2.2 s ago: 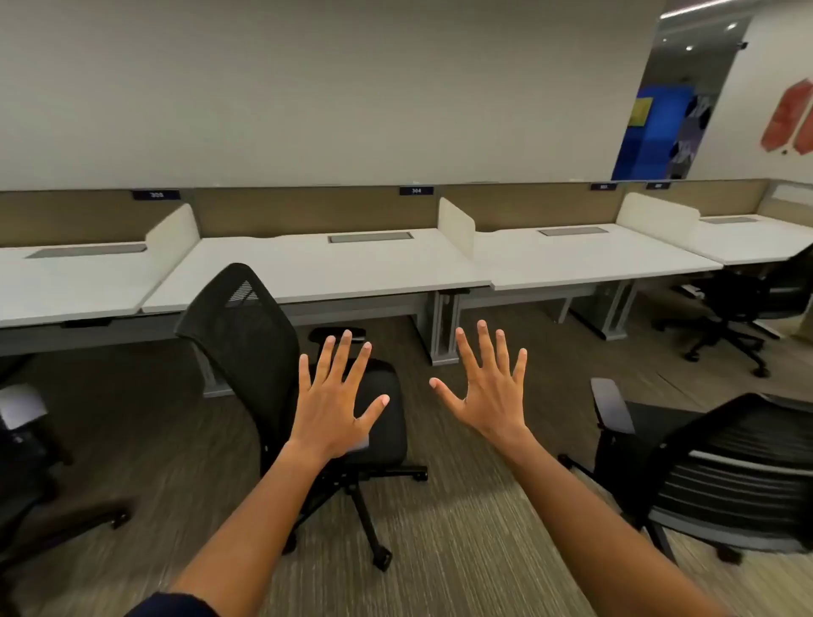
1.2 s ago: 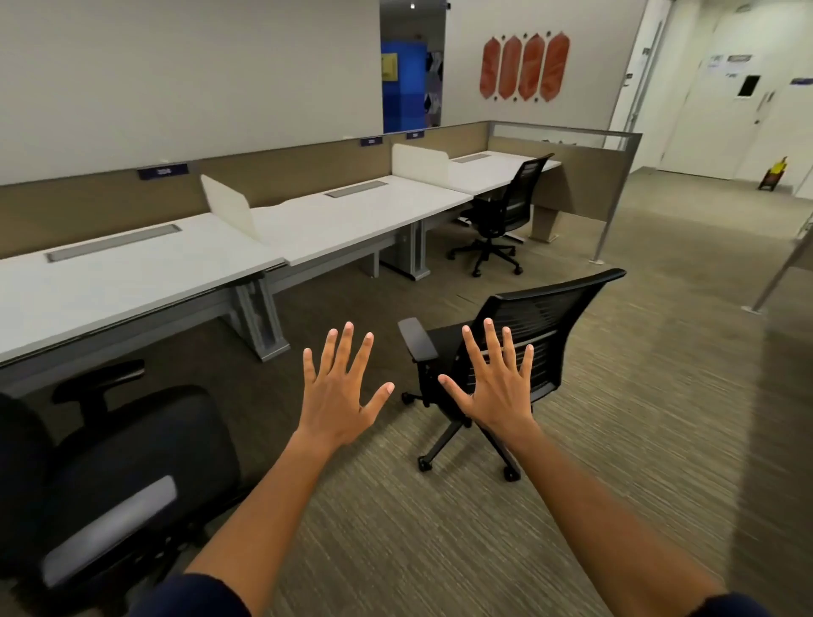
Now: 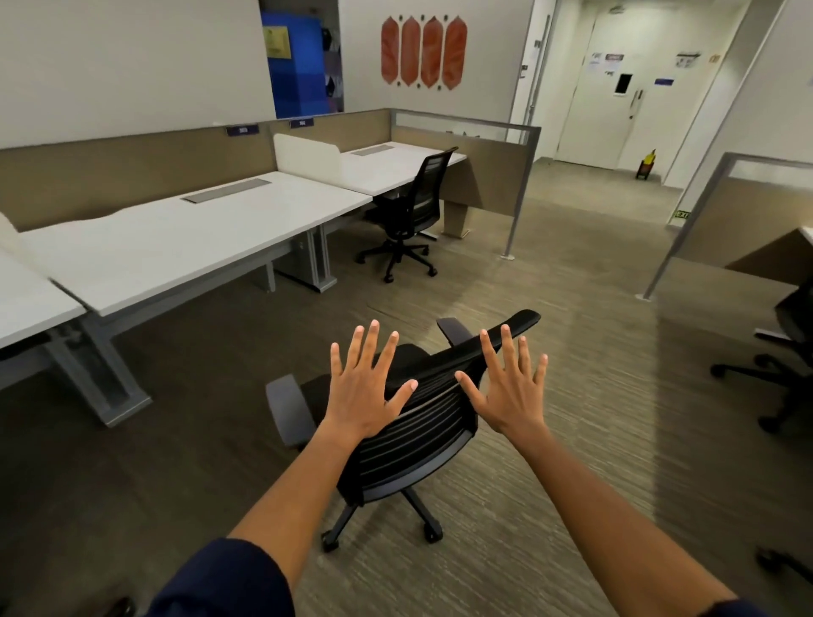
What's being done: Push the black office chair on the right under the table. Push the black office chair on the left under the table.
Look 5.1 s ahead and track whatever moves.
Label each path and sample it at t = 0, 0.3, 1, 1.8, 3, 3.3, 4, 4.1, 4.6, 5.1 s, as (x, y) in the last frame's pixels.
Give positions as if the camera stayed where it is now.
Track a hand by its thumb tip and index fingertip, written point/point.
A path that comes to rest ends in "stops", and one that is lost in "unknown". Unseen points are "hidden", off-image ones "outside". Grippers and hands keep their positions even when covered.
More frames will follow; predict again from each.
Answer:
black office chair: (409, 426) (409, 426) (412, 404) (367, 343) (308, 277) (304, 273) stops
left hand: (413, 380)/(392, 331) (436, 366)/(414, 327) (409, 336)/(378, 350) (337, 271)/(318, 297) (265, 208)/(264, 225) (262, 202)/(260, 218) (275, 198)/(249, 194) (273, 200)/(246, 195) (251, 264)/(208, 264) (178, 380)/(101, 398)
right hand: (461, 373)/(487, 334) (488, 339)/(505, 310) (488, 297)/(486, 314) (415, 254)/(429, 261) (335, 194)/(343, 205) (329, 189)/(336, 202) (307, 191)/(305, 181) (299, 192)/(294, 180) (262, 239)/(244, 219) (187, 332)/(148, 308)

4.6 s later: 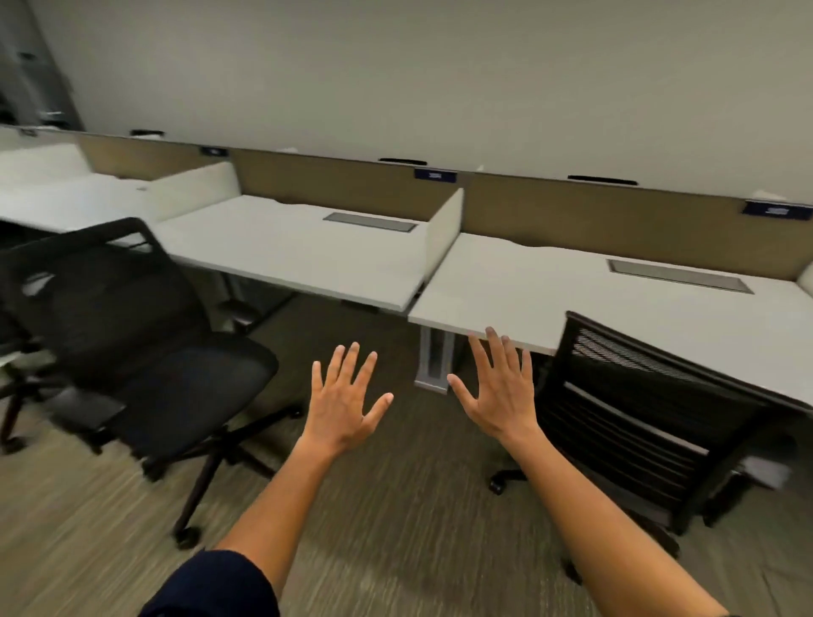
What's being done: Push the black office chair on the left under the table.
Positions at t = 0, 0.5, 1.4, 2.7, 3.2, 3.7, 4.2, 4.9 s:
black office chair with gray stripe: (152, 369) (152, 369) (152, 369) (152, 369) (155, 354) (103, 375) (110, 374) (125, 370)
left hand: (389, 395)/(370, 355) (134, 443)/(120, 400) outside outside outside outside outside (10, 262)/(39, 266)
right hand: (451, 376)/(475, 335) (219, 408)/(250, 359) (3, 330)/(35, 300) outside outside outside outside outside/(39, 289)

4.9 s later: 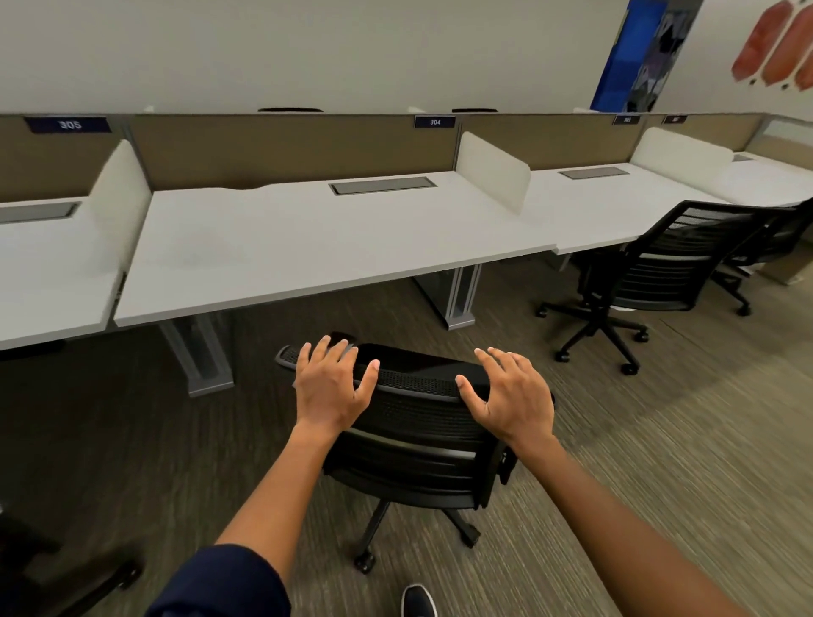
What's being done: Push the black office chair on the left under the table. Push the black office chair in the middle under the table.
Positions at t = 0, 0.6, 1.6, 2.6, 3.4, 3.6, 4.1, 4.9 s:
black office chair with gray stripe: (409, 439) (401, 374) (406, 346) (313, 367) stops
black office chair with gray stripe: (32, 566) (32, 566) (32, 566) (32, 566) (32, 566) outside outside outside
left hand: (372, 361)/(351, 356) (376, 280)/(358, 292) (398, 250)/(373, 236) (100, 435)/(40, 407) unknown
right hand: (462, 374)/(483, 359) (437, 291)/(456, 293) (445, 250)/(456, 244) (161, 403)/(168, 347) outside outside outside outside

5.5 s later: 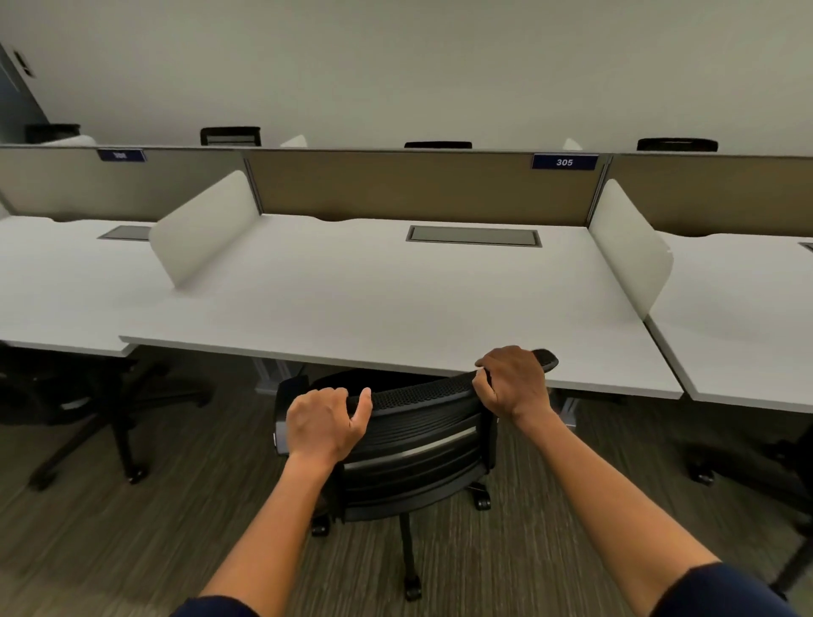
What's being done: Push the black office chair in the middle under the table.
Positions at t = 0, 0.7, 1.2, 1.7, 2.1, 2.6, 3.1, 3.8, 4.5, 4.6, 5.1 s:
black office chair with gray stripe: (404, 445) (403, 429) (408, 440) (408, 440) (408, 440) (408, 440) (402, 425) (381, 401) (367, 403) (363, 404) (359, 401)
left hand: (366, 390)/(341, 430) (351, 366)/(322, 352) (410, 422)/(371, 367) (426, 590)/(383, 490) (402, 537)/(360, 448) (380, 398)/(344, 348) (370, 370)/(336, 357) (336, 334)/(315, 339) (312, 340)/(291, 350) (305, 340)/(285, 351) (301, 330)/(290, 339)
right hand: (479, 368)/(488, 380) (454, 358)/(458, 345) (472, 403)/(487, 353) (511, 572)/(534, 478) (497, 522)/(521, 442) (471, 393)/(488, 349) (452, 354)/(478, 367) (433, 333)/(447, 358) (410, 339)/(420, 365) (404, 341)/(417, 367) (408, 329)/(420, 356)

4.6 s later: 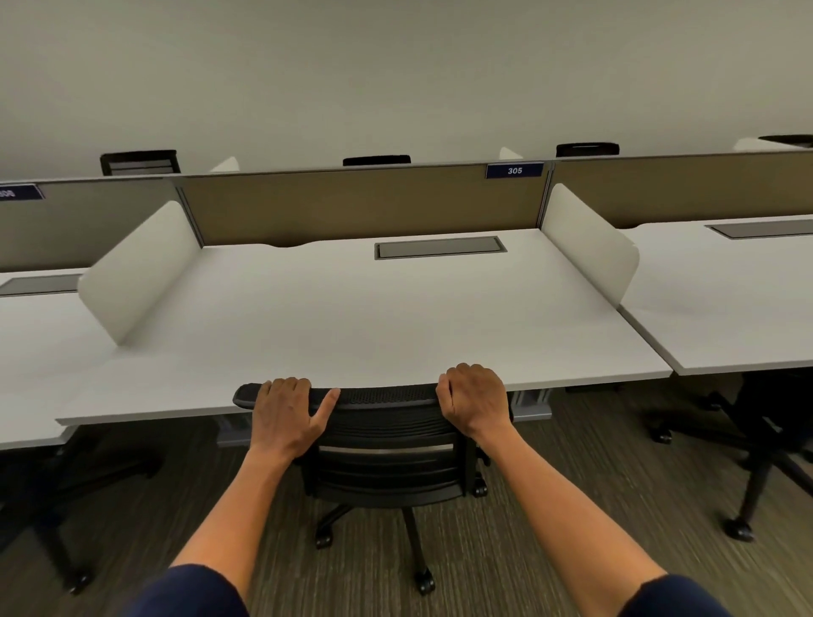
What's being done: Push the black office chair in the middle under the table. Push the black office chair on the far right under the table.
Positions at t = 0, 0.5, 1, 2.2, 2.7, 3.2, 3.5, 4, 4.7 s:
black office chair with gray stripe: (775, 420) (775, 420) (775, 420) (775, 420) (775, 420) (775, 420) (775, 420) outside outside
black office chair with gray stripe: (387, 445) (383, 443) (405, 443) stops
left hand: (336, 392)/(307, 407) (330, 382)/(307, 392) (377, 388)/(351, 347) outside outside outside outside outside outside
right hand: (444, 373)/(460, 398) (447, 360)/(463, 387) (442, 382)/(463, 341) outside outside outside outside outside outside

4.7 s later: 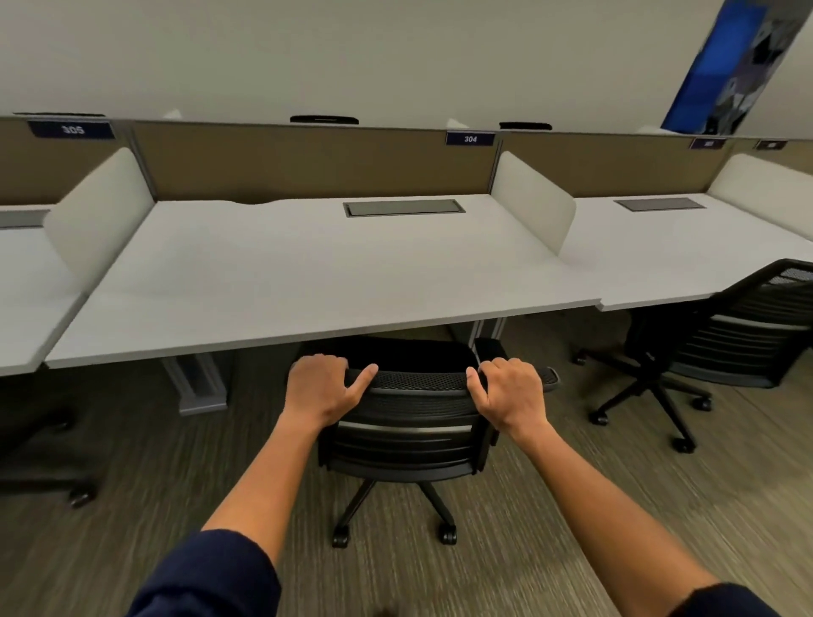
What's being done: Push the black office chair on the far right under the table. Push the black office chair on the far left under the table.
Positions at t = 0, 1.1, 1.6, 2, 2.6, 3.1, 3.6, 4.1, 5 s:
black office chair with gray stripe: (406, 426) (401, 419) (391, 385) (386, 374) (385, 369) (385, 369) (385, 369) (385, 369) hidden
left hand: (376, 365)/(336, 394) (374, 345)/(348, 379) (374, 307)/(347, 337) (369, 292)/(341, 321) (386, 309)/(349, 286) (464, 392)/(423, 350) (623, 435)/(570, 379) outside/(760, 368) outside
right hand: (471, 365)/(490, 388) (480, 338)/(491, 354) (460, 301)/(472, 317) (449, 289)/(461, 305) (444, 309)/(453, 282) (490, 382)/(497, 339) (640, 421)/(648, 376) outside outside

